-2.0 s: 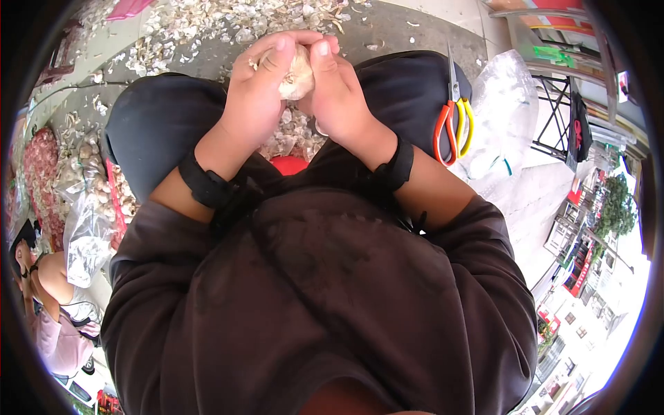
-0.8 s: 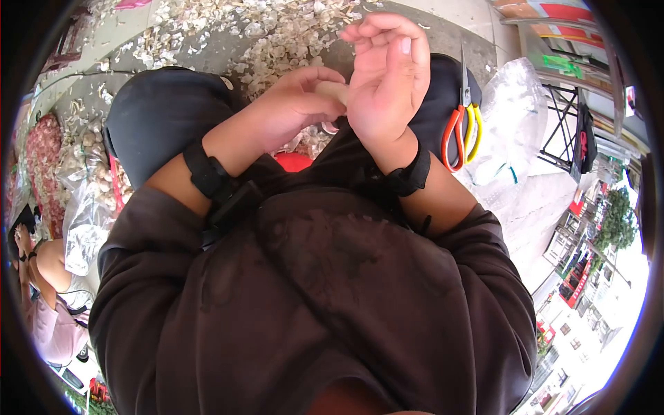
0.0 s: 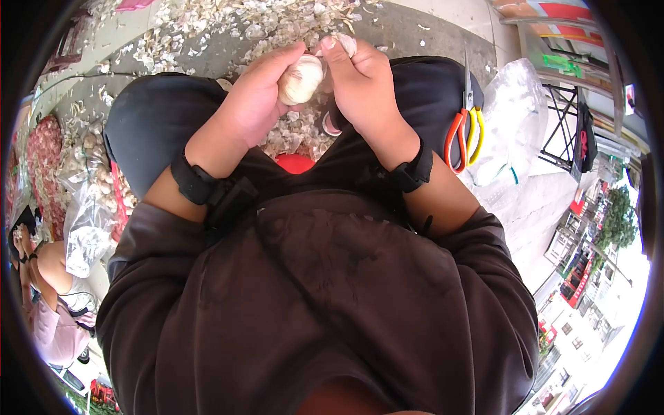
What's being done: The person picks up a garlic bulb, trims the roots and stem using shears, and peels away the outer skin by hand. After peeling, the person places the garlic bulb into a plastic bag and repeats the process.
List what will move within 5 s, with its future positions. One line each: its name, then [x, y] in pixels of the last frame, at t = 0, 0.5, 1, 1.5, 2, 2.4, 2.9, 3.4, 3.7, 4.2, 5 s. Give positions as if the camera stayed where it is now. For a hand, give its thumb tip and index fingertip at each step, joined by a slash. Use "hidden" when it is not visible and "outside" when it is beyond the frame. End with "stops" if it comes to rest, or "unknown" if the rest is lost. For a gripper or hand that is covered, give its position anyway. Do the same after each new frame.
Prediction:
white garlic bulb: [301, 79] [298, 63] [274, 70] [306, 65] [305, 71] [286, 55] [293, 61] [304, 75] [353, 85] hidden hidden
shears with orange and yellow handles: [467, 118] [467, 118] [467, 118] [467, 118] [467, 118] [467, 118] [467, 118] [467, 118] [467, 118] [467, 118] [462, 133]
left hand: [287, 49]/[313, 59] [277, 46]/[299, 45] [271, 43]/[289, 52] [286, 45]/[305, 51] [289, 34]/[305, 53] [260, 28]/[293, 39] [282, 48]/[307, 45] [287, 75]/[320, 48] [301, 73]/[321, 62] [280, 55]/[296, 57] [169, 197]/[164, 193]
right hand: [325, 43]/[315, 55] [282, 83]/[296, 25] [295, 73]/[300, 58] [286, 83]/[306, 41] [284, 79]/[299, 72] [293, 69]/[294, 52] [310, 74]/[307, 42] [298, 101]/[306, 49] [339, 103]/[363, 57] [502, 139]/[494, 129] [460, 133]/[460, 119]

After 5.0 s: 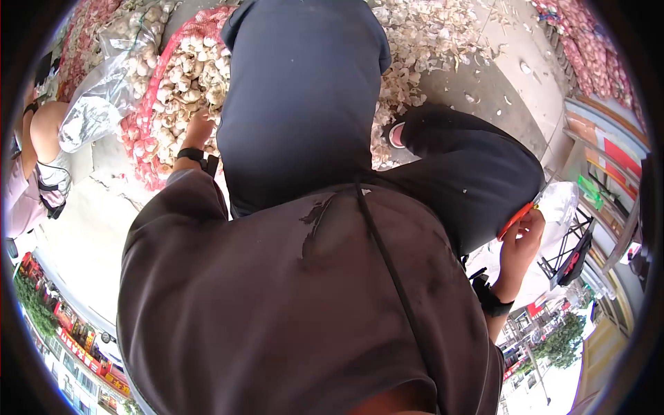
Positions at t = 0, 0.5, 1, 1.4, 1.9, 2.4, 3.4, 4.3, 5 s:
white garlic bulb: hidden hidden [184, 38] outside [514, 78] [519, 95] [491, 99] [519, 98] [514, 90]
shears with orange and yellow handles: [519, 217] [519, 219] [532, 186] [531, 170] [520, 149] [503, 149] [527, 158] [501, 147] [487, 140]
left hand: [211, 114]/[207, 107] [218, 91]/[204, 86] [178, 34]/[185, 24] unknown
right hand: [521, 218]/[527, 210] [512, 224]/[530, 213] [512, 209]/[543, 173] [501, 199]/[571, 175] [494, 178]/[551, 153] [480, 180]/[527, 144] [519, 146]/[532, 142] [475, 155]/[520, 129] [486, 140]/[506, 131]

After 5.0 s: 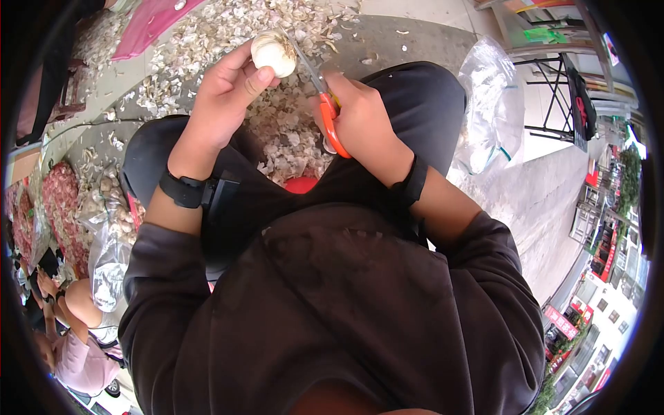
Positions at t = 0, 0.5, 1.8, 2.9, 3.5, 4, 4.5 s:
white garlic bulb: [273, 55] [259, 61] [247, 76] [249, 72] [257, 76] [258, 76] [250, 77]
left hand: [264, 69]/[271, 46] [225, 50]/[272, 54] [214, 50]/[271, 58] [268, 86]/[261, 66] [273, 93]/[261, 59] [267, 93]/[270, 77] [264, 98]/[274, 66]
right hand: [316, 104]/[323, 79] [299, 119]/[310, 65] [314, 111]/[306, 80] [322, 109]/[314, 83] [314, 110]/[310, 83] [315, 100]/[317, 79] [300, 122]/[300, 76]

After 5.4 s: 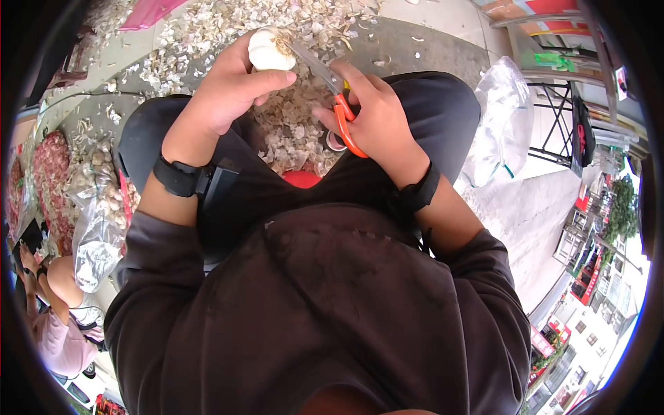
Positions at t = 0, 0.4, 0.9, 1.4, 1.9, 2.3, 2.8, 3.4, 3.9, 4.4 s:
white garlic bulb: [272, 51] [273, 53] [274, 54] [273, 54] [245, 41] [273, 49] [275, 50] [287, 49] [285, 59] [280, 64]
shears with orange and yellow handles: [340, 100] [339, 103] [341, 102] [360, 90] [350, 98] [339, 95] [336, 97] [334, 95] [462, 69] [464, 103]
left hand: [292, 73]/[296, 40] [292, 78]/[294, 46] [294, 77]/[292, 47] [294, 69]/[288, 37] [246, 29]/[258, 23] [249, 21]/[298, 33] [247, 25]/[294, 36] [262, 27]/[295, 40] [294, 57]/[303, 35] [298, 77]/[297, 43]
right hand: [323, 110]/[336, 67] [320, 122]/[335, 72] [328, 117]/[337, 77] [334, 99]/[355, 68] [319, 118]/[343, 64] [317, 114]/[336, 64] [320, 112]/[333, 78] [314, 105]/[327, 93] [448, 82]/[476, 59] [466, 123]/[479, 109]

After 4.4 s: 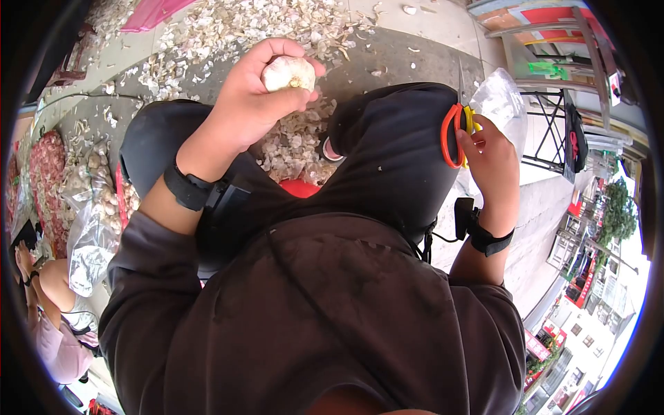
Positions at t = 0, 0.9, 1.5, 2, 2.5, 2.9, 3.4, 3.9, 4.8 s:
white garlic bulb: [288, 76] [306, 78] [317, 86] [311, 81] [301, 78] [306, 79] [313, 76] [313, 90] [313, 91]
left hand: [305, 89]/[305, 55] [281, 46]/[302, 61] [296, 62]/[304, 74] [294, 49]/[316, 67] [292, 58]/[299, 53] [302, 60]/[304, 55] [294, 54]/[300, 58] [316, 59]/[313, 79] [308, 65]/[315, 73]
right hand: [463, 135]/[475, 121] [296, 72]/[301, 77] [316, 72]/[328, 90] [339, 58]/[318, 75] [314, 64]/[310, 72] [322, 67]/[320, 71] [299, 79]/[310, 69] [323, 61]/[308, 77] [323, 67]/[316, 70]

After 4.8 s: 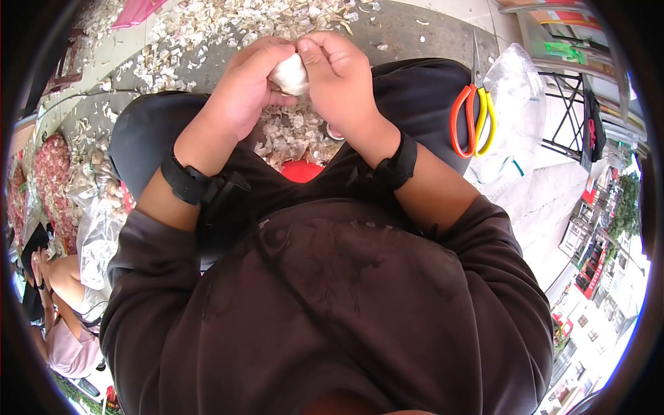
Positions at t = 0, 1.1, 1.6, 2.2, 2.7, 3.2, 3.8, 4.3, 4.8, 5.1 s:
white garlic bulb: [292, 74] [341, 66] hidden hidden hidden hidden hidden hidden hidden hidden
white garlic bulb: hidden hidden hidden hidden hidden hidden hidden [126, 88] [220, 73] [226, 68]
shears with orange and yellow handles: [474, 96] [474, 96] [474, 96] [474, 96] [470, 109] [470, 135] [466, 113] [354, 114] [327, 112] [313, 112]
left hand: [282, 45]/[294, 52] [276, 42]/[284, 41] [279, 54]/[282, 38] [68, 94]/[71, 79] [188, 228]/[187, 226] [195, 206]/[189, 209] [155, 196]/[152, 196] [141, 104]/[103, 60] [230, 93]/[210, 53] [236, 88]/[218, 50]
right hand: [301, 45]/[295, 49] [311, 84]/[338, 43] [512, 134]/[505, 123] [547, 132]/[548, 127] [463, 127]/[477, 106] [454, 147]/[470, 108] [435, 147]/[462, 84] [333, 182]/[356, 66] [314, 186]/[331, 82] [297, 162]/[301, 105]

